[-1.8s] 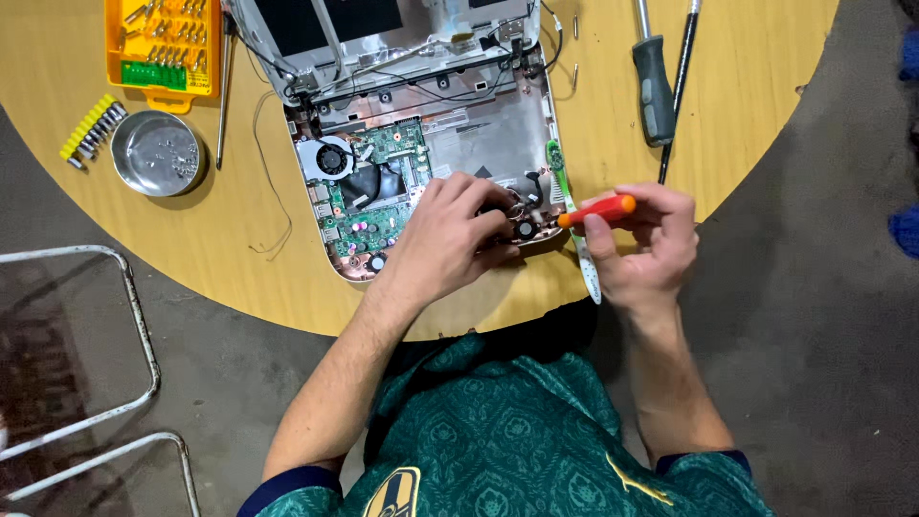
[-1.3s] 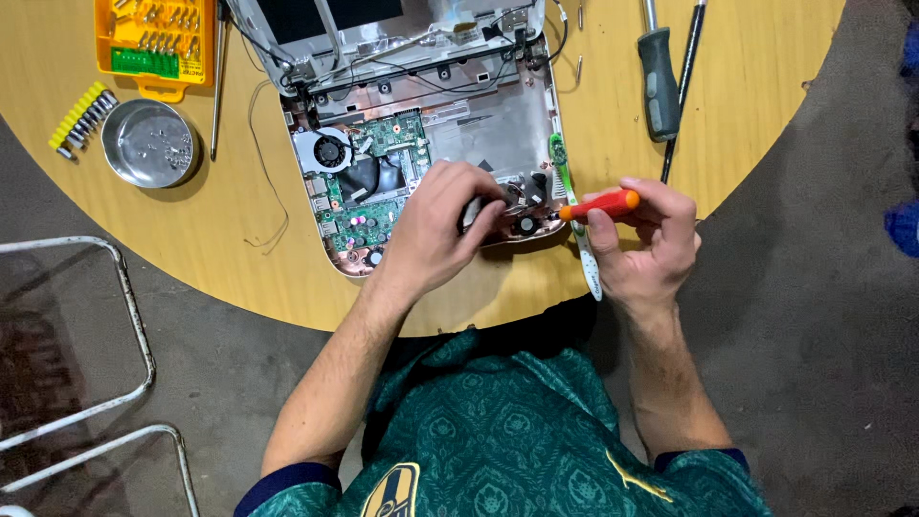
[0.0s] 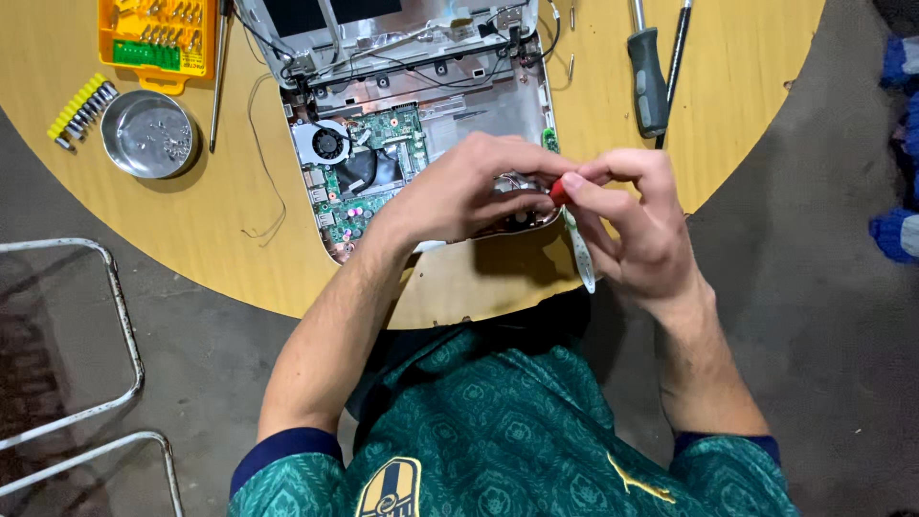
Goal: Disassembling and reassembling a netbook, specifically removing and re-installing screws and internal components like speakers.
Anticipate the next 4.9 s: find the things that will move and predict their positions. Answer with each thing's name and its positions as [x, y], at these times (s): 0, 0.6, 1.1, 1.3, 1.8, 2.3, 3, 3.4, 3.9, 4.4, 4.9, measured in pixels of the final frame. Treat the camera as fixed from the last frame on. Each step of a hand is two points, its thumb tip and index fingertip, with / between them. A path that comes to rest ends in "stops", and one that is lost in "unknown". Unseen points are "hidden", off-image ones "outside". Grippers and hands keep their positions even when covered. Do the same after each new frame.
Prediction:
red-orange precision screwdriver: [560, 191] [565, 208] [553, 203] [545, 210] [564, 211] [556, 217] [554, 204] [548, 192] [547, 203] [545, 218] [556, 210]
left hand: [558, 201]/[579, 186] [562, 231]/[561, 218] [561, 227]/[546, 203] [566, 238]/[547, 203] [547, 238]/[548, 213] [554, 239]/[544, 212] [540, 231]/[546, 217] [536, 219]/[525, 206] [540, 222]/[537, 206] [527, 221]/[534, 215] [510, 223]/[528, 196]
right hand: [573, 198]/[565, 180] [558, 205]/[570, 207] [551, 206]/[565, 193] [546, 214]/[549, 208] [550, 214]/[561, 197] [561, 237]/[543, 212] [554, 222]/[571, 190] [531, 209]/[558, 178] [529, 230]/[550, 201] [556, 229]/[554, 222] [562, 214]/[566, 199]

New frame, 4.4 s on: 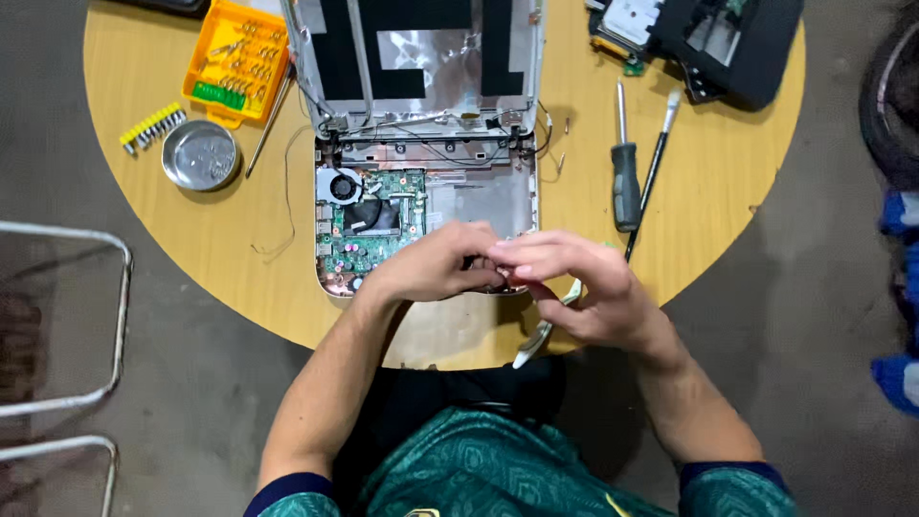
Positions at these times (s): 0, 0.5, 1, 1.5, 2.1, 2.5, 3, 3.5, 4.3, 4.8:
red-orange precision screwdriver: [514, 277] [521, 269] [529, 267] [522, 268] [512, 261] [567, 247] [583, 249] [670, 266] [547, 233] [524, 255]
left hand: [503, 281]/[509, 275] [486, 279]/[503, 256] [533, 281]/[521, 268] [529, 286]/[519, 258] [525, 289]/[509, 261] [496, 283]/[497, 268] [519, 291]/[519, 281] [563, 233]/[553, 230] [177, 143]/[176, 135] [386, 288]/[389, 284]
right hand: [517, 285]/[513, 276] [527, 274]/[529, 260] [511, 265]/[534, 252] [514, 270]/[521, 253] [503, 270]/[507, 251] [579, 255]/[602, 223] [598, 252]/[627, 221] [696, 256]/[713, 245] [556, 218]/[572, 195] [528, 258]/[565, 239]

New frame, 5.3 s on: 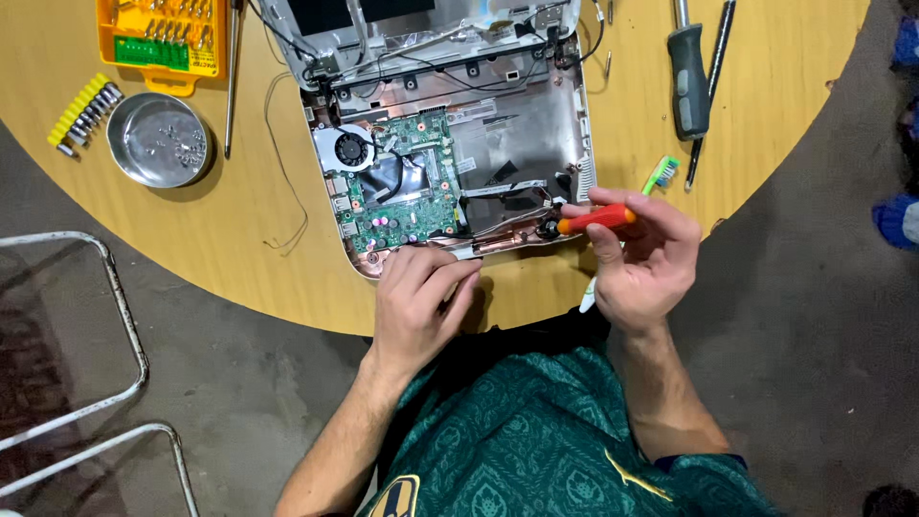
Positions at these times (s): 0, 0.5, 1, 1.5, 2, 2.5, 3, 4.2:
red-orange precision screwdriver: [593, 220] [589, 224] [562, 242] [557, 231] [559, 236] [561, 240] [556, 228] [511, 166]
gray-handled screwdriver: [686, 57] [686, 57] [686, 57] [686, 57] [686, 57] [686, 57] [686, 57] [747, 43]
left hand: [474, 272]/[479, 265] [475, 275]/[478, 269] [562, 247]/[595, 201] [595, 236]/[550, 218] [558, 251]/[565, 232] [562, 254]/[568, 246] [558, 236]/[536, 222] [535, 200]/[531, 174]
right hand: [587, 228]/[636, 198] [586, 231]/[627, 205] [572, 242]/[554, 236] [557, 242]/[558, 239] [567, 272]/[562, 259] [579, 257]/[574, 253] [550, 242]/[567, 220] [755, 42]/[764, 44]

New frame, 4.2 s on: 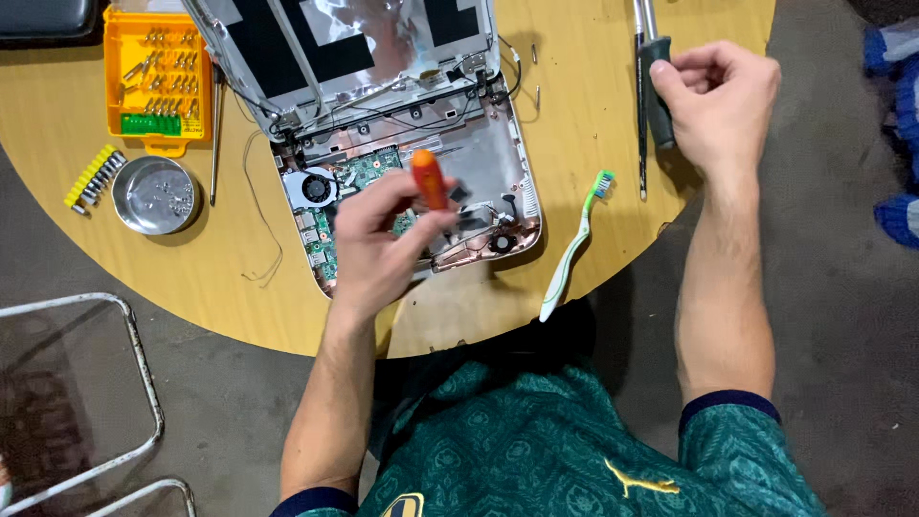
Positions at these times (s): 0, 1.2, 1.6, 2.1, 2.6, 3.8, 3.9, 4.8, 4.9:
red-orange precision screwdriver: [431, 184] [544, 187] [495, 170] [509, 176] [516, 184] [544, 247] [558, 241] [528, 243] [514, 230]
gray-handled screwdriver: [655, 66] [666, 98] [660, 85] [650, 79] [678, 99] [686, 109] [673, 93] [612, 106] [612, 106]
green and white toothbrush: [577, 241] [577, 241] [577, 241] [577, 241] [577, 241] [545, 263] stops
opened silver netbook: [398, 146] [393, 133] [345, 111] [345, 116] [346, 125] [351, 142] stops
left hand: [457, 212]/[449, 190] [521, 194]/[540, 170] [483, 172]/[483, 157] [501, 174]/[496, 165] [506, 186]/[501, 172] [561, 244]/[528, 261] [558, 248]/[527, 250] [487, 272]/[479, 211] [440, 256]/[438, 216]
right hand: [659, 65]/[667, 65] [646, 115]/[662, 121] [648, 96]/[681, 122] [640, 93]/[664, 116] [646, 111]/[673, 133] [676, 131]/[696, 87] [666, 120]/[690, 70] [523, 260]/[538, 218] [509, 242]/[547, 191]

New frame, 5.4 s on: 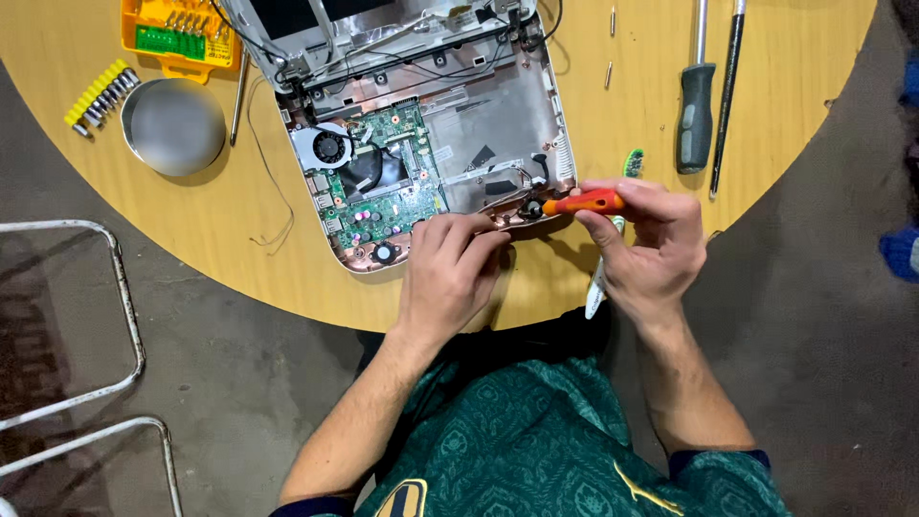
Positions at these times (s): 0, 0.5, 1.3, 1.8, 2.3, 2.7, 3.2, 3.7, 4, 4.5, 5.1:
red-orange precision screwdriver: [580, 203] [559, 212] [549, 229] [548, 227] [542, 228] [543, 233] [540, 241] [541, 226] [549, 230] [556, 236] [553, 225]
left hand: [495, 241]/[503, 240] [489, 245]/[502, 234] [546, 225]/[556, 214] [558, 233]/[537, 207] [545, 226]/[525, 202] [543, 236]/[552, 206] [552, 247]/[544, 215] [551, 243]/[532, 200] [549, 236]/[543, 207] [544, 250]/[541, 216] [547, 240]/[532, 204]
right hand: [580, 211]/[626, 189] [553, 216]/[576, 197] [555, 223]/[547, 222] [549, 225]/[541, 216] [533, 242]/[533, 221] [550, 221]/[538, 216] [532, 220]/[533, 217] [534, 220]/[526, 217] [543, 230]/[540, 224] [554, 232]/[530, 204] [525, 235]/[526, 229]

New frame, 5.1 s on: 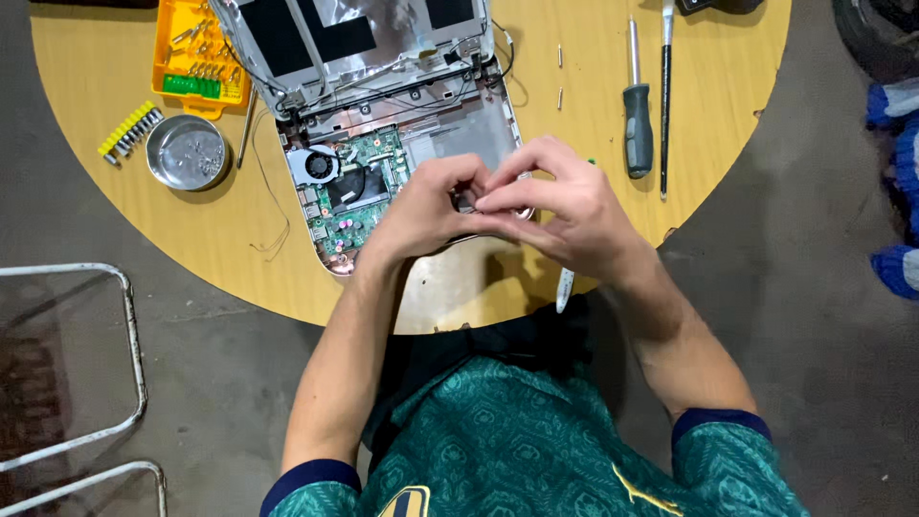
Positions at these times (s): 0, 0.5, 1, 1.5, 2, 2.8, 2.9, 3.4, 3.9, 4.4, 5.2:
red-orange precision screwdriver: [498, 199] [496, 192] [500, 195] [513, 176] [542, 130] [499, 69] stops
small round black speaker: hidden hidden [497, 214] [497, 214] [497, 214] [497, 214] [497, 214] [497, 214] [494, 212] [490, 213] [495, 192]
left hand: [509, 231]/[493, 200] [508, 219]/[494, 194] [460, 206]/[470, 175] [492, 248]/[485, 224] [252, 163]/[245, 166] [187, 141]/[181, 129] [188, 142]/[181, 132] [137, 136]/[134, 122] [460, 239]/[458, 222] [450, 230]/[454, 226] [478, 211]/[470, 179]
right hand: [479, 213]/[478, 206] [480, 200]/[483, 182] [493, 196]/[488, 180] [523, 182]/[536, 149] [574, 109]/[599, 92] [533, 130]/[535, 134] [522, 210]/[525, 194] [511, 217]/[500, 197] [508, 195]/[511, 205] [504, 198]/[505, 202] [509, 195]/[501, 206]

